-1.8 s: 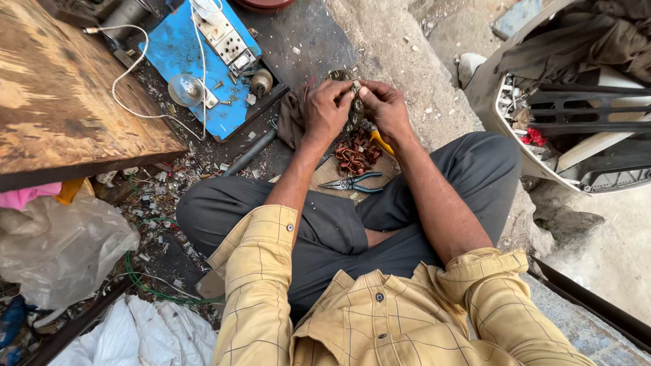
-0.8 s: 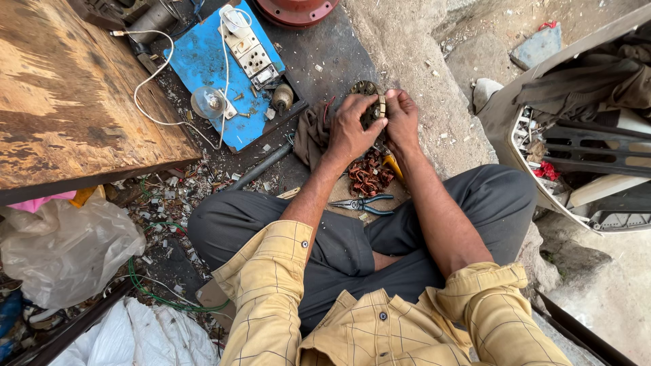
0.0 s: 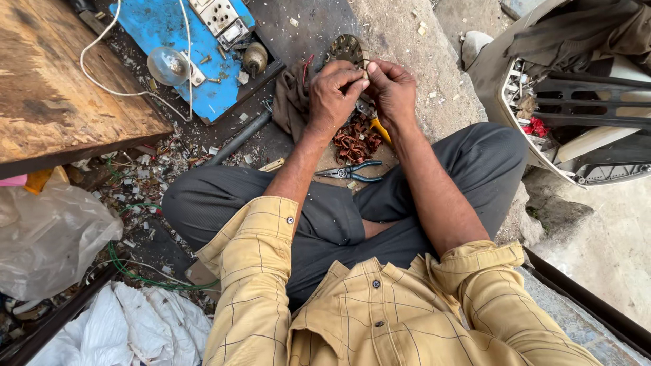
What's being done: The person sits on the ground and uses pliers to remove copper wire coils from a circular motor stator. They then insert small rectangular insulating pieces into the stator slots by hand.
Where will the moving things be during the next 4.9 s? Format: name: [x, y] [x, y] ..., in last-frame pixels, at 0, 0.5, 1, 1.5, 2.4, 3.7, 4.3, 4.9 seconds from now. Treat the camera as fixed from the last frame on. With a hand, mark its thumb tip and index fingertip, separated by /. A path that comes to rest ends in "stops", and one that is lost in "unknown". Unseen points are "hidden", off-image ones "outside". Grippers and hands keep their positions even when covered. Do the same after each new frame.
left hand: [367, 80]/[363, 69] [363, 85]/[364, 67] [367, 93]/[362, 61] [364, 95]/[355, 60] [360, 95]/[356, 70] [357, 92]/[351, 64] [346, 93]/[345, 60] [355, 72]/[356, 54]
right hand: [371, 60]/[367, 57] [373, 65]/[367, 56] [370, 57]/[366, 49] [366, 60]/[362, 55] [364, 69]/[363, 64] [429, 60]/[457, 39] [349, 76]/[353, 65] [366, 67]/[366, 51]

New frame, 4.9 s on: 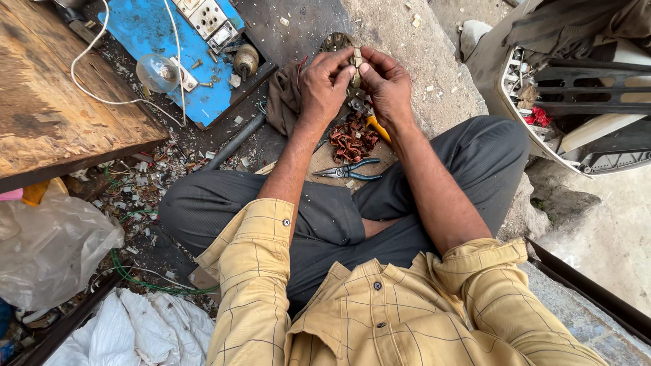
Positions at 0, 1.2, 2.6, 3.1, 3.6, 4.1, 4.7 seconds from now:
round slotted metal motor stator: [346, 59] [348, 59] [325, 68] [312, 74] [312, 70] [327, 67] [339, 65]
left hand: [350, 69]/[351, 50] [366, 81]/[356, 53] [326, 75]/[326, 66] [308, 70]/[304, 66] [319, 95]/[304, 53] [342, 92]/[316, 48] [356, 86]/[344, 55]
right hand: [361, 63]/[361, 47] [368, 39]/[362, 41] [335, 50]/[332, 47] [317, 44]/[309, 35] [312, 36]/[307, 22] [371, 46]/[378, 26] [354, 50]/[348, 45]

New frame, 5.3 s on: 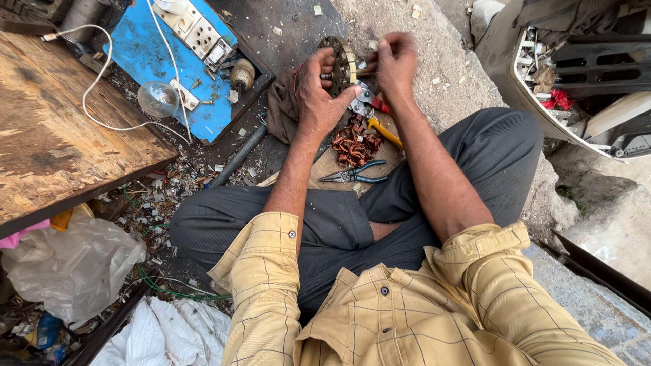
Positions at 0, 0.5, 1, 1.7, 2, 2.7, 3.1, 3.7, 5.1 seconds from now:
round slotted metal motor stator: [340, 66] [339, 63] [341, 63] [340, 62] [340, 62] [335, 63] [327, 58] [325, 58] [302, 65]
left hand: [361, 88]/[332, 48] [362, 88]/[346, 51] [363, 86]/[334, 47] [362, 85]/[352, 63] [359, 90]/[353, 59] [348, 75]/[332, 53] [334, 71]/[333, 59] [334, 83]/[331, 65] [316, 87]/[304, 61]
right hand: [377, 37]/[380, 26] [353, 54]/[354, 37] [360, 39]/[359, 30] [356, 59]/[353, 49] [357, 53]/[353, 48] [344, 66]/[338, 57] [340, 54]/[337, 51] [340, 57]/[337, 48] [308, 50]/[303, 43]

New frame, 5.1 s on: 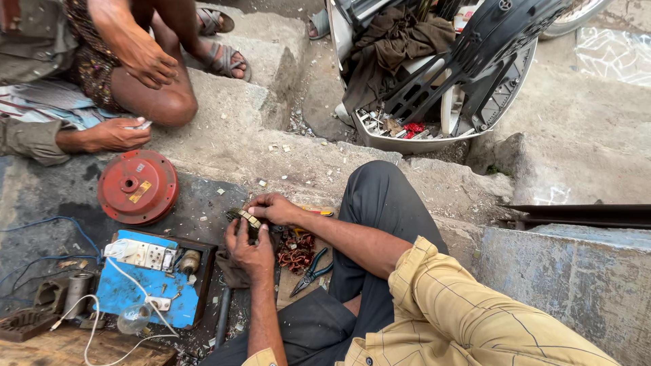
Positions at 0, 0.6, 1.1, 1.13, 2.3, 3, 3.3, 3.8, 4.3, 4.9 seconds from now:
round slotted metal motor stator: [246, 222] [249, 218] [265, 206] [266, 205] [265, 207] [264, 204] [261, 205] [254, 210] [256, 206] [268, 200]
left hand: [265, 228]/[246, 218] [274, 229]/[239, 220] [289, 211]/[258, 203] [289, 210]/[258, 201] [292, 216]/[256, 200] [285, 209]/[263, 196] [282, 213]/[264, 197] [273, 220]/[254, 206] [278, 214]/[259, 200] [268, 196]/[266, 196]
right hand: [243, 210]/[239, 208] [270, 178]/[276, 163] [270, 199]/[267, 193] [271, 198]/[268, 193] [279, 170]/[277, 164] [267, 187]/[263, 186] [268, 198]/[263, 188] [256, 206]/[256, 202] [262, 200]/[261, 198] [278, 193]/[275, 193]

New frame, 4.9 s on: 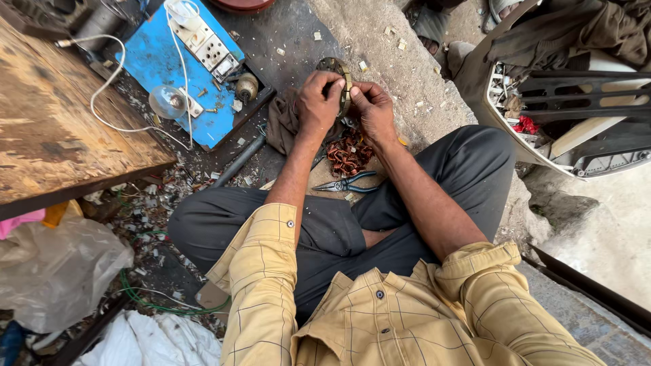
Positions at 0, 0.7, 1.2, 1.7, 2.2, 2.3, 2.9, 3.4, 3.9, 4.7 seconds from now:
left hand: [340, 79]/[338, 78] [346, 96]/[345, 87] [355, 92]/[350, 77] [354, 98]/[347, 74] [354, 111]/[332, 67] [351, 113]/[329, 71] [350, 83]/[350, 78] [345, 87]/[344, 80] [348, 81]/[346, 81] [359, 100]/[344, 67]
right hand: [352, 83]/[348, 81] [342, 92]/[343, 82] [354, 71]/[351, 67] [355, 61]/[351, 67] [377, 64]/[382, 49] [345, 90]/[349, 74] [354, 78]/[351, 80] [355, 80]/[348, 71] [356, 71]/[350, 61] [350, 61]/[347, 63]

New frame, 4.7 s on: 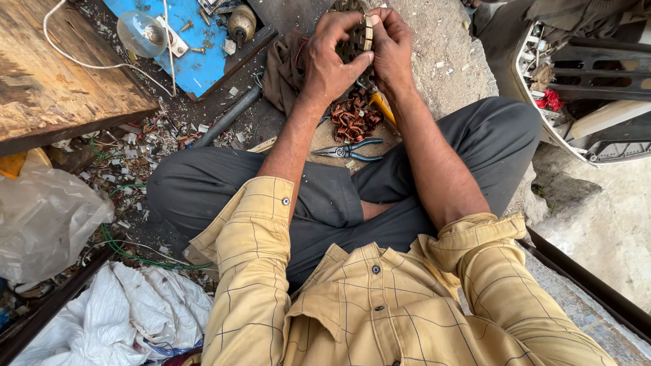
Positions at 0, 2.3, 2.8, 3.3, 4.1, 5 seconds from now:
round slotted metal motor stator: [356, 33] [362, 44] [362, 42] [361, 40] [358, 32] [362, 38]
right hand: [367, 2]/[362, 4] [375, 15]/[372, 11] unknown

